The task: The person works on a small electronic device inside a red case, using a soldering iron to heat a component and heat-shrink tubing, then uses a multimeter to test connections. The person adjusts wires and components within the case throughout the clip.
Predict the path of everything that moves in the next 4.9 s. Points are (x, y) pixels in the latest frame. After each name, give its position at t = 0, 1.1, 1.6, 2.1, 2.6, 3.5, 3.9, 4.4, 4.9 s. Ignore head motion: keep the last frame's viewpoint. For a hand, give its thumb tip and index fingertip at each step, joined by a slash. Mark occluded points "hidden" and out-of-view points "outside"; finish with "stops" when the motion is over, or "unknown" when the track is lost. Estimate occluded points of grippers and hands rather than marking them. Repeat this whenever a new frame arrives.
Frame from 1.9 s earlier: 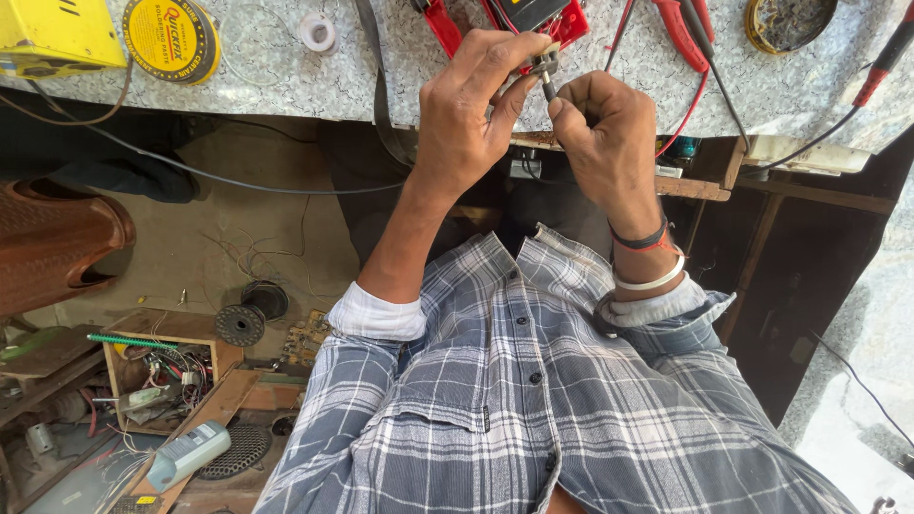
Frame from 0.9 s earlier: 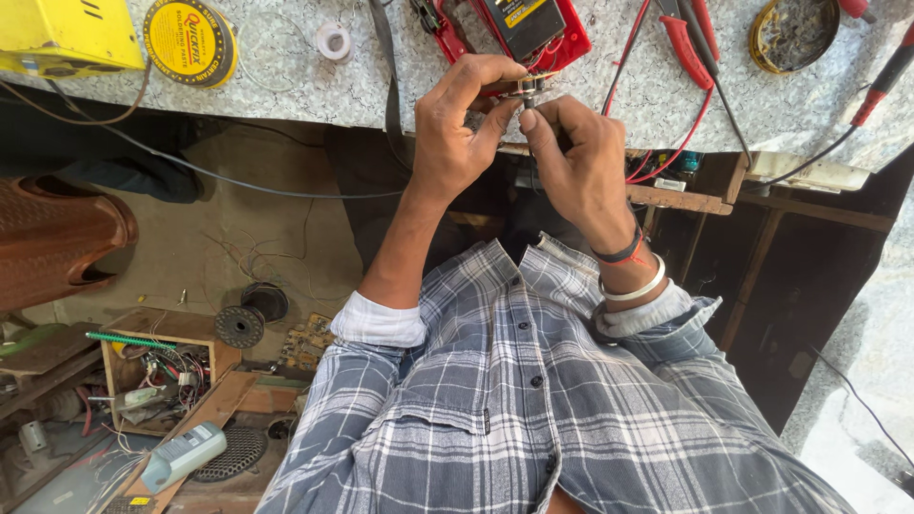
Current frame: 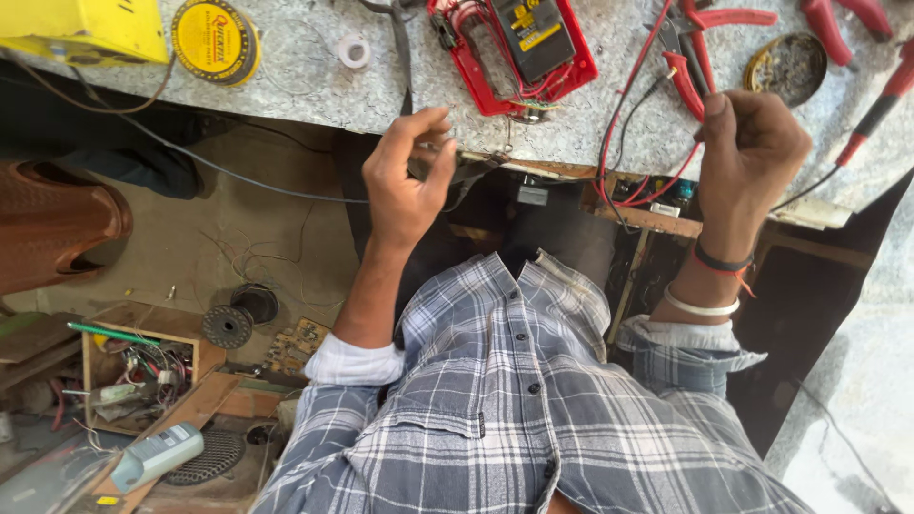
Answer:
black multimeter probe: (694, 64) (694, 64) (694, 64) (694, 64) (694, 64) (694, 64) (694, 64) (747, 141) hidden
left hand: (453, 140)/(442, 109) (500, 157)/(495, 134) (503, 142)/(492, 127) (476, 163)/(468, 149) (614, 226)/(628, 195) (654, 212)/(660, 194) (661, 217)/(668, 169) (685, 221)/(695, 222) (658, 206)/(675, 200)
right hand: (717, 98)/(713, 115) (641, 125)/(664, 117) (641, 104)/(655, 107) (680, 139)/(688, 144) (630, 226)/(642, 211) (645, 264)/(657, 243) (748, 307)/(712, 324) (679, 214)/(688, 172) outside

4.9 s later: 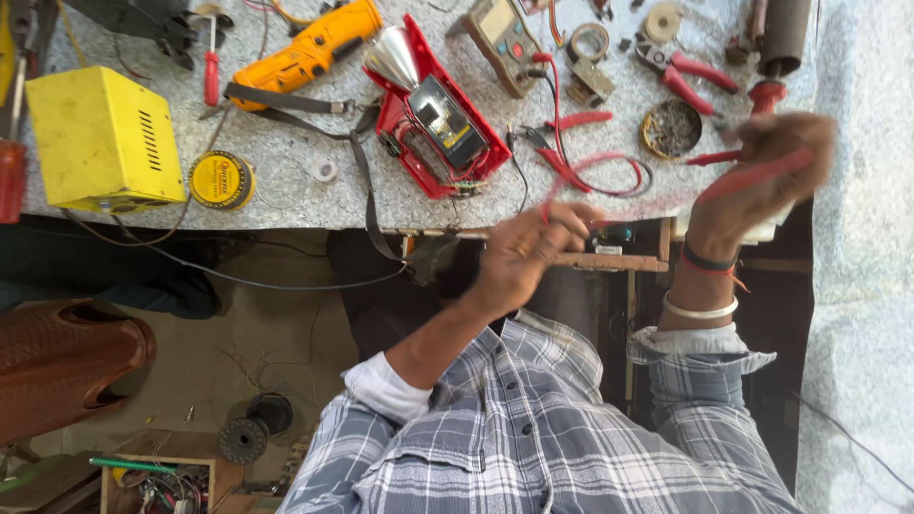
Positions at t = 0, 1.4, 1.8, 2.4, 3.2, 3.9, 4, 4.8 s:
red multimeter probe: (743, 174) (696, 206) (564, 185) (556, 175) (559, 172) (547, 178) stops
black multimeter probe: hidden (298, 226) (390, 212) (443, 179) (454, 185) (443, 187) (442, 189) (430, 193)
red torch case with battery: (436, 121) (436, 121) (436, 121) (440, 124) (442, 119) (451, 142) stops
left hand: (563, 233)/(582, 228) (331, 202)/(329, 179) (414, 194)/(417, 170) (460, 164)/(457, 151) (460, 173)/(461, 149) (463, 174)/(463, 159) (464, 175)/(464, 159) (472, 175)/(473, 160)
right hand: (797, 137)/(765, 131) (677, 192)/(685, 179) (538, 179)/(541, 162) (523, 161)/(526, 150) (530, 157)/(536, 147) (515, 164)/(514, 151) stops

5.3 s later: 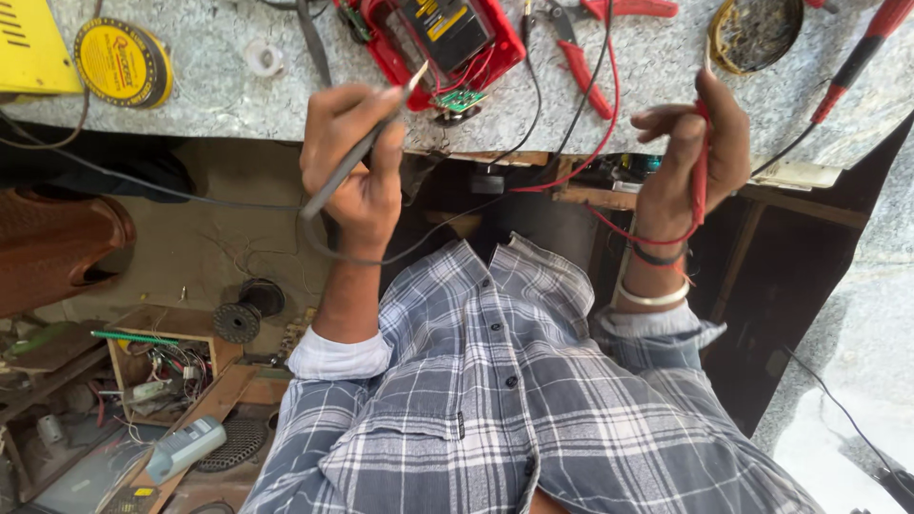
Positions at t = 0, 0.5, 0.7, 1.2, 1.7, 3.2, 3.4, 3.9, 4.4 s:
black charger cable with plug: (526, 24) (525, 36) (525, 41) (524, 52) (514, 126) (446, 150) stops
red multimeter probe: (701, 157) (560, 126) (554, 114) (545, 82) (559, 154) (622, 76) (606, 70) (569, 18) (581, 20)
black multimeter probe: (357, 150) (390, 172) (406, 156) (396, 132) (398, 126) (344, 139) (332, 131) (357, 122) (391, 119)
left hand: (407, 125)/(394, 98) (422, 155)/(399, 129) (447, 145)/(415, 110) (437, 122)/(415, 79) (442, 123)/(415, 77) (377, 134)/(378, 80) (369, 130)/(378, 79) (405, 117)/(400, 91) (436, 114)/(418, 90)
right hand: (684, 123)/(691, 77) (526, 110)/(557, 95) (540, 89)/(558, 71) (520, 73)/(547, 58) (525, 127)/(558, 128) (638, 67)/(614, 33) (571, 67)/(572, 50) (536, 26)/(532, 28) (529, 29)/(528, 24)

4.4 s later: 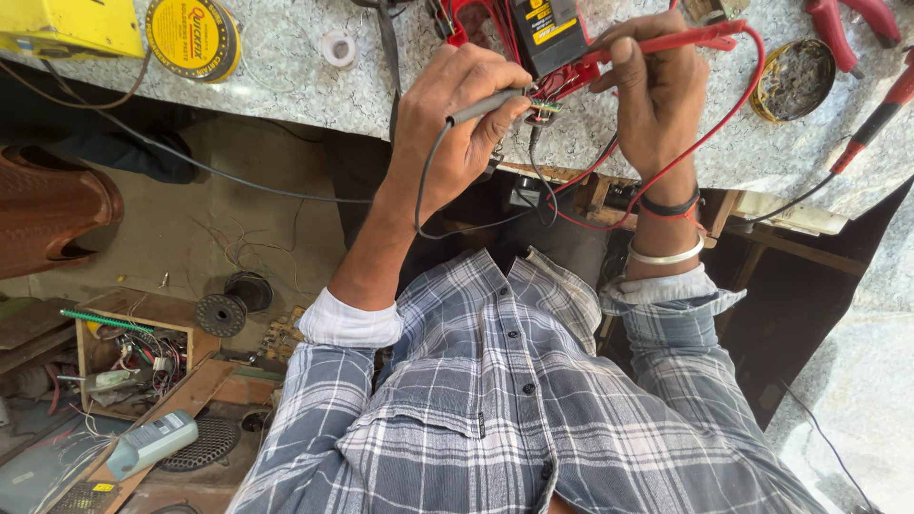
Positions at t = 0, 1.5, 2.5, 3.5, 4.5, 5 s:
red multimeter probe: (668, 41) (659, 65) (665, 65) (664, 61) (664, 59) (654, 73)
black multimeter probe: (488, 104) (500, 107) (480, 122) (484, 109) stops
right hand: (621, 42)/(613, 40) (612, 60)/(607, 57) (622, 59)/(610, 55) (624, 56)/(612, 58) (624, 55)/(607, 54) (612, 63)/(606, 63)

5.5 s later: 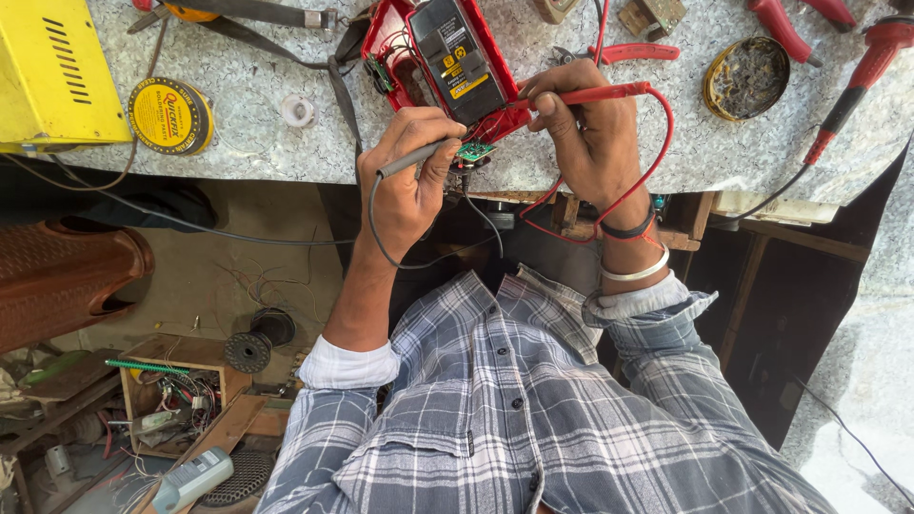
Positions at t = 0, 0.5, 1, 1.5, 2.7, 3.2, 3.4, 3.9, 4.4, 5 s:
black power adapter: (500, 220) (500, 220) (500, 220) (496, 229) (577, 156) stops
red multimeter probe: (586, 96) (583, 93) (658, 130) (513, 239) (733, 123) (664, 127) (603, 125) (589, 113) (595, 108) (596, 109)
black multimeter probe: (414, 157) (415, 154) (403, 149) (395, 145) (405, 148) (398, 149) (399, 144) (404, 150) (416, 153) (416, 153)
left hand: (463, 136)/(457, 127) (462, 136)/(456, 128) (451, 136)/(447, 126) (442, 135)/(441, 125) (452, 136)/(448, 127) (443, 132)/(435, 117) (445, 129)/(435, 116) (452, 133)/(446, 124) (465, 136)/(459, 127) (467, 140)/(460, 129)
right hand: (539, 94)/(538, 92) (539, 93)/(535, 89) (645, 133)/(628, 119) (502, 243)/(503, 237) (679, 116)/(708, 95) (680, 128)/(653, 66) (575, 115)/(586, 89) (545, 112)/(543, 99) (558, 113)/(548, 100) (557, 114)/(547, 102)

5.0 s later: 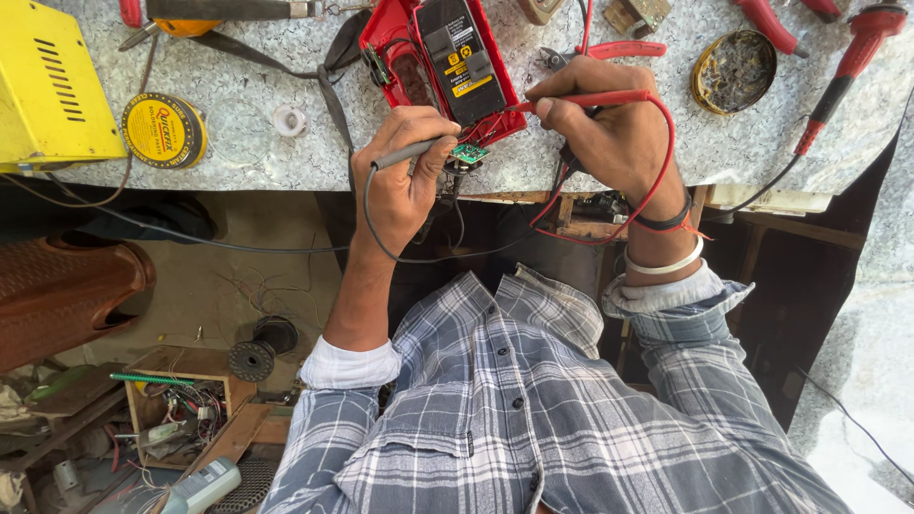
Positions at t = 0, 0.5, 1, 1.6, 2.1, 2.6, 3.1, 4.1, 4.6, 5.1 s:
small green circuit board with socket: (467, 154) (467, 154) (467, 154) (467, 154) (467, 154) (467, 154) (467, 154) (463, 121) (459, 130) (494, 107)
black charger cable with plug: (456, 183) (456, 183) (456, 183) (456, 183) (456, 183) (456, 183) (437, 186) (461, 155) (446, 169) hidden
black power adapter: (573, 154) (573, 154) (584, 136) (615, 131) (637, 128) stops
red multimeter probe: (586, 100) (586, 101) (624, 127) (587, 72) (593, 65) stops
black multimeter probe: (407, 151) (405, 152) (335, 206) (332, 242) (232, 191) hidden hidden hidden hidden hidden
left hand: (458, 136)/(451, 125) (457, 135)/(450, 125) (354, 179)/(356, 146) (330, 233)/(344, 202) (208, 173)/(197, 134) (424, 283)/(438, 270) (442, 207)/(390, 154) (452, 192)/(438, 160) (441, 173)/(428, 157) (480, 287)/(488, 271)
right hand: (547, 107)/(537, 95) (544, 107)/(535, 95) (583, 131)/(606, 99) (611, 54)/outside (481, 180)/(490, 166) (624, 280)/(626, 288) outside (468, 173)/(464, 106) (447, 183)/(436, 122) (467, 168)/(493, 84)

